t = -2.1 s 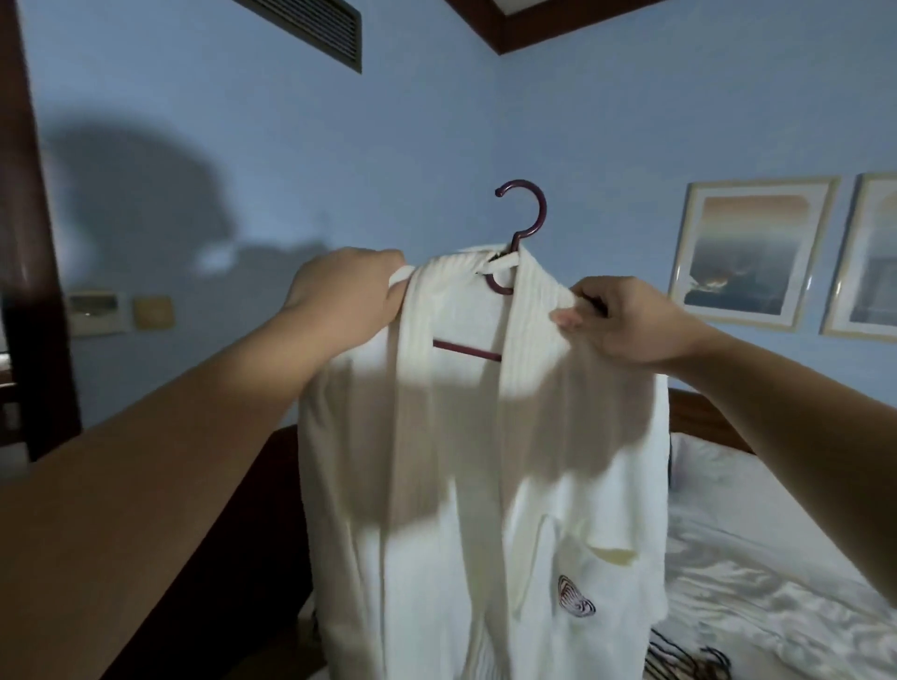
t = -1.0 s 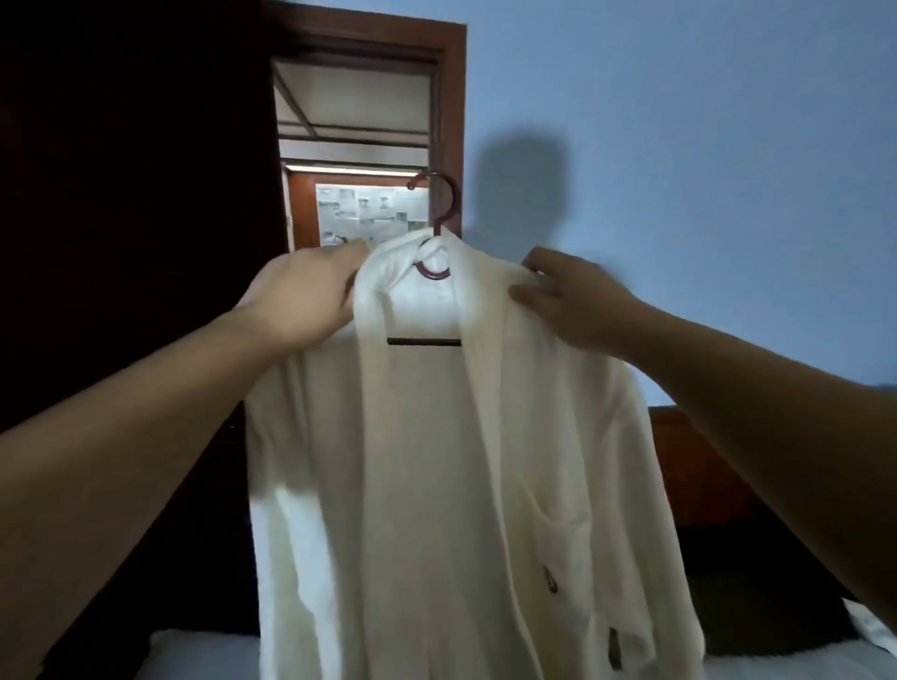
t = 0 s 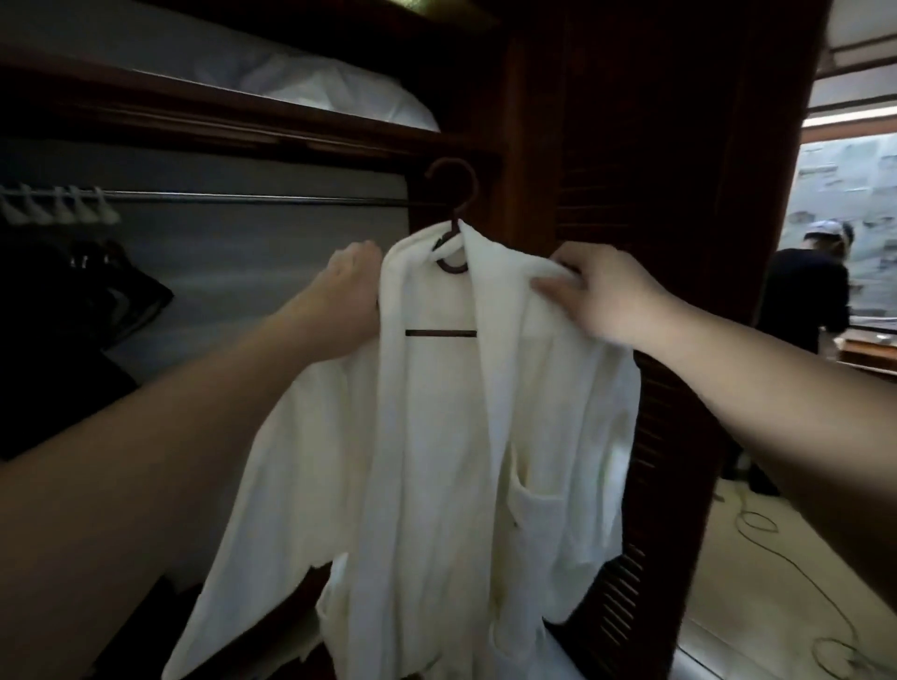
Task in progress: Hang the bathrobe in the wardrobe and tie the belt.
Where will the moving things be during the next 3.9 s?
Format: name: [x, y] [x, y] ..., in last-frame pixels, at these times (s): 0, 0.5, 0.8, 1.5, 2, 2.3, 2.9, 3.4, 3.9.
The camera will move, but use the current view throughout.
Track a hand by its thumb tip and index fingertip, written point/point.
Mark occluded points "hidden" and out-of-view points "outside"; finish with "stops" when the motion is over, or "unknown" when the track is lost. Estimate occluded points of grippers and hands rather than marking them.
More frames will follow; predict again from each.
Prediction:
white bathrobe with hanger: [442, 456] [427, 387] [393, 337] [396, 274] [391, 267] [384, 274] [384, 287] [378, 295] [388, 307]
left hand: [396, 302]/[375, 289] [359, 287]/[347, 298] [356, 252]/[340, 266] [366, 219]/[354, 233] [359, 213]/[356, 225] [359, 226]/[354, 233] [350, 225]/[351, 228] [359, 244]/[366, 237] [372, 302]/[367, 305]
right hand: [532, 271]/[539, 281] [453, 279]/[463, 291] [425, 263]/[427, 267] [412, 227]/[410, 236] [393, 211]/[398, 222] [386, 221]/[390, 230] [390, 230]/[393, 230] [389, 234]/[390, 229] [393, 320]/[394, 310]

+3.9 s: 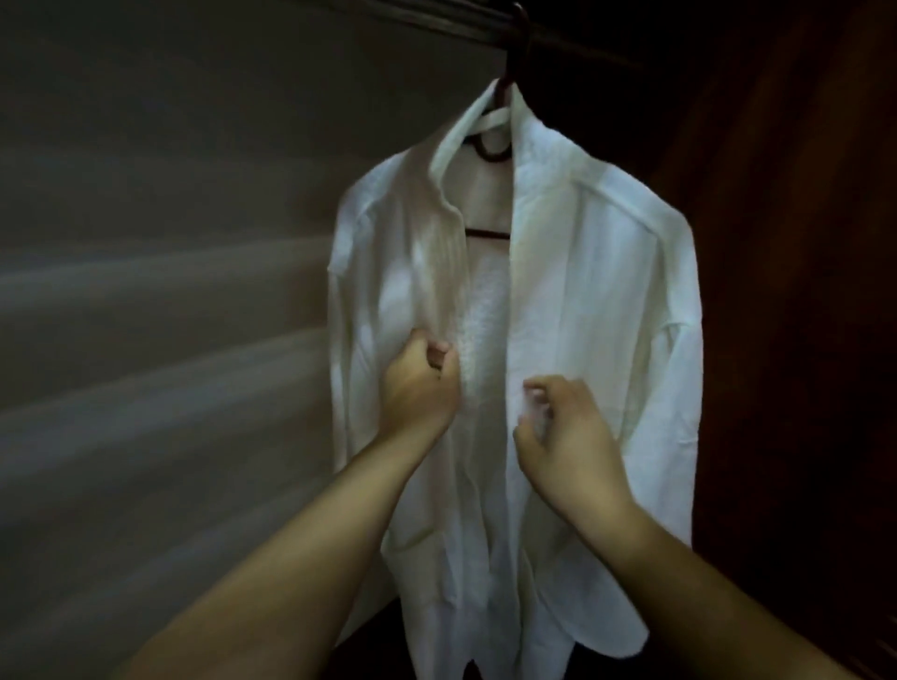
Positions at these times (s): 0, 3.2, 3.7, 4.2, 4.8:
white bathrobe with hanger: [505, 372] [509, 408] [482, 396] [500, 386] [545, 417]
white bathrobe belt: hidden [583, 671] [542, 653] [503, 641] [530, 616]
left hand: [456, 348]/[443, 355] [529, 601]/[537, 601] [413, 528]/[407, 525] [440, 484]/[403, 474] [506, 577]/[498, 605]
right hand: [526, 418]/[527, 384] [552, 629]/[584, 606] [533, 661]/[548, 634] [489, 643]/[487, 609] [494, 603]/[494, 604]

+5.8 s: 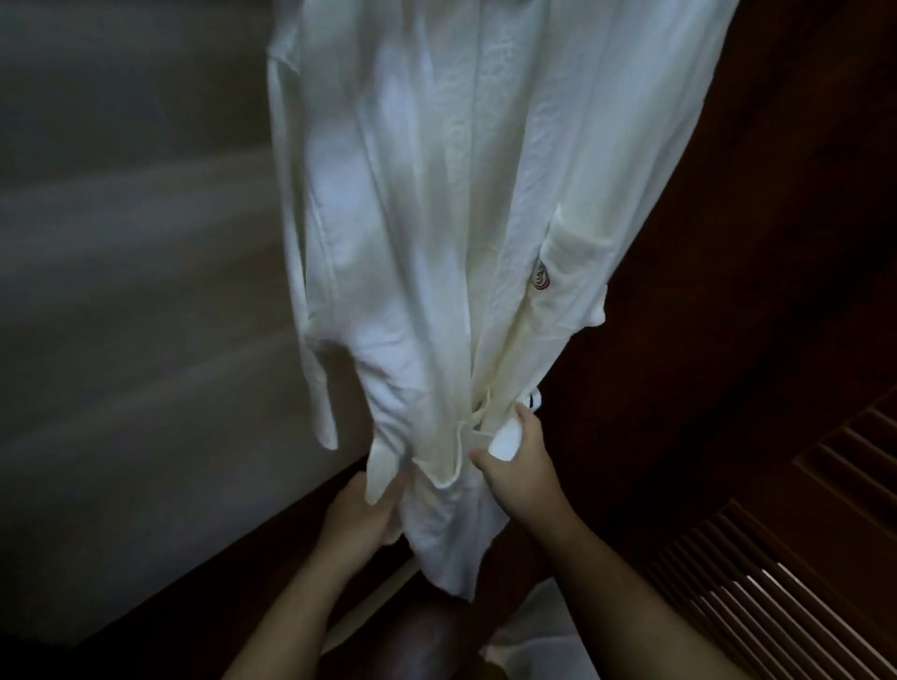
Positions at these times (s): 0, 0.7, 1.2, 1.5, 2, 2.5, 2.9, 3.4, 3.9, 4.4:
white bathrobe with hanger: [476, 245] [496, 294] [507, 307] [515, 339] [528, 336] [540, 290] [541, 269] [527, 257] [521, 275] [503, 266]
white bathrobe belt: [455, 456] [488, 515] [500, 579] outside outside [535, 609] [554, 548] [529, 505] [543, 516] [490, 512]
left hand: [409, 467]/[404, 497] [426, 628]/[429, 649] [451, 679]/outside outside/[467, 669] [498, 679]/[505, 661] [489, 605]/[515, 585] [511, 568]/[528, 538] [458, 492]/[452, 518] [502, 491]/[506, 497] [476, 512]/[474, 502]
right hand: [468, 447]/[505, 405] [534, 610]/[527, 602] outside outside outside [524, 589]/[508, 564] [519, 516]/[521, 493] [622, 467]/[623, 527] [663, 452]/[619, 490] [492, 451]/[487, 449]

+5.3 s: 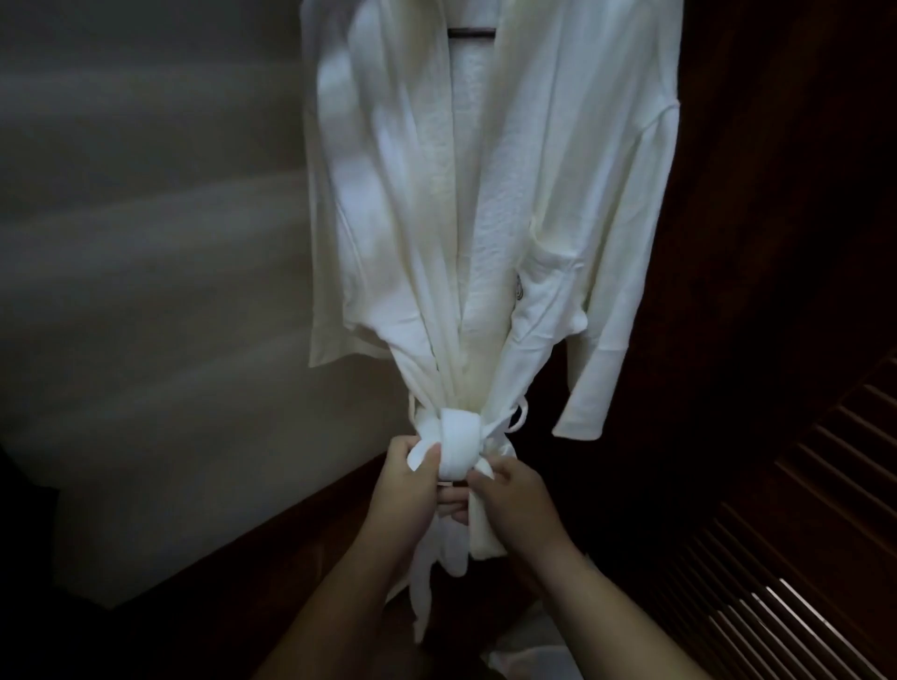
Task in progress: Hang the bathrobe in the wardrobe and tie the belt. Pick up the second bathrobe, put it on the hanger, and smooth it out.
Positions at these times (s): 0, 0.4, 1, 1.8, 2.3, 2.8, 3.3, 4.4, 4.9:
white bathrobe with hanger: [476, 266] [472, 257] [473, 261] [456, 182] [493, 188] [515, 133] [539, 119] hidden hidden
white bathrobe belt: [460, 442] [466, 421] [463, 396] [461, 314] [461, 314] [461, 314] [461, 314] hidden hidden
left hand: [438, 444]/[434, 447] [417, 412]/[403, 432] [364, 387]/[350, 404] [368, 219]/[342, 182] outside outside [492, 2]/outside unknown
right hand: [473, 476]/[463, 478] [623, 448]/[591, 448] [687, 492]/[670, 491] [550, 208]/[552, 171] outside outside outside unknown

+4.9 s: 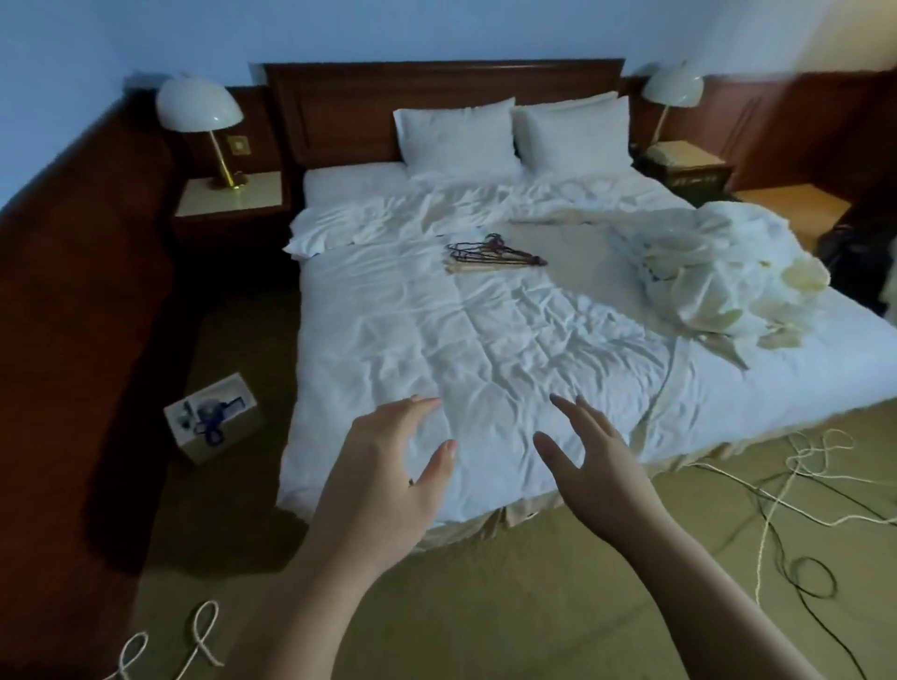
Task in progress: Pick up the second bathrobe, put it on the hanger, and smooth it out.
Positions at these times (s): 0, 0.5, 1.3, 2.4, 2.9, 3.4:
cream-white bathrobe: [722, 273] [722, 273] [722, 273] [735, 250] [723, 242] [655, 276]
left hand: [456, 444]/[442, 394] [597, 315]/[588, 284] [708, 262]/[700, 257] [713, 249]/[711, 252] [720, 233]/[703, 234] [581, 250]/[577, 248]
right hand: [538, 434]/[552, 389] [642, 331]/[663, 306] [723, 273]/[732, 260] [736, 259]/[729, 243] [753, 245]/[739, 235] [664, 270]/[652, 268]

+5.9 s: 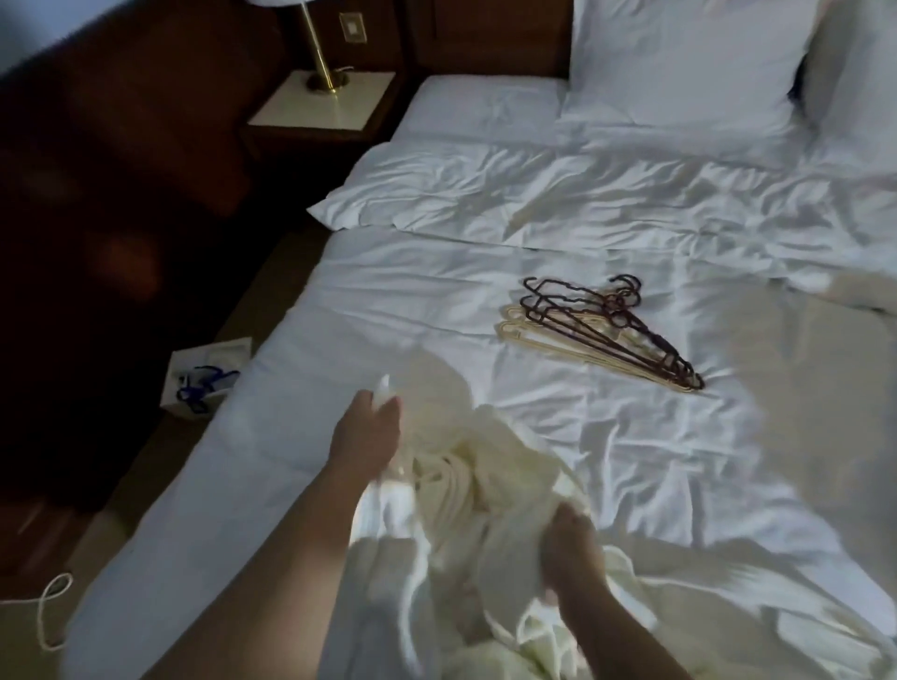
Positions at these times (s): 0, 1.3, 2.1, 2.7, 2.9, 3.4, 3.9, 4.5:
cream-white bathrobe: [476, 540] [509, 499] [529, 466] [515, 467] [511, 489] [553, 544] [532, 569] [526, 569]
dark maroon plastic hanger: [611, 325] [611, 325] [605, 317] [608, 320] [609, 336] [617, 483] [541, 583] [527, 580]
left hand: [395, 398]/[383, 412] [532, 411]/[534, 404] [580, 414]/[560, 413] [552, 407]/[547, 399] [548, 418]/[538, 412] [534, 432]/[535, 420] [515, 436]/[522, 435] [534, 438]/[523, 423]
right hand: [538, 491]/[534, 524] [568, 412]/[572, 412] [675, 362]/[670, 343] [667, 355]/[675, 352] [673, 370]/[669, 354] [729, 538]/[711, 520] [633, 585]/[634, 584] [613, 614]/[616, 614]

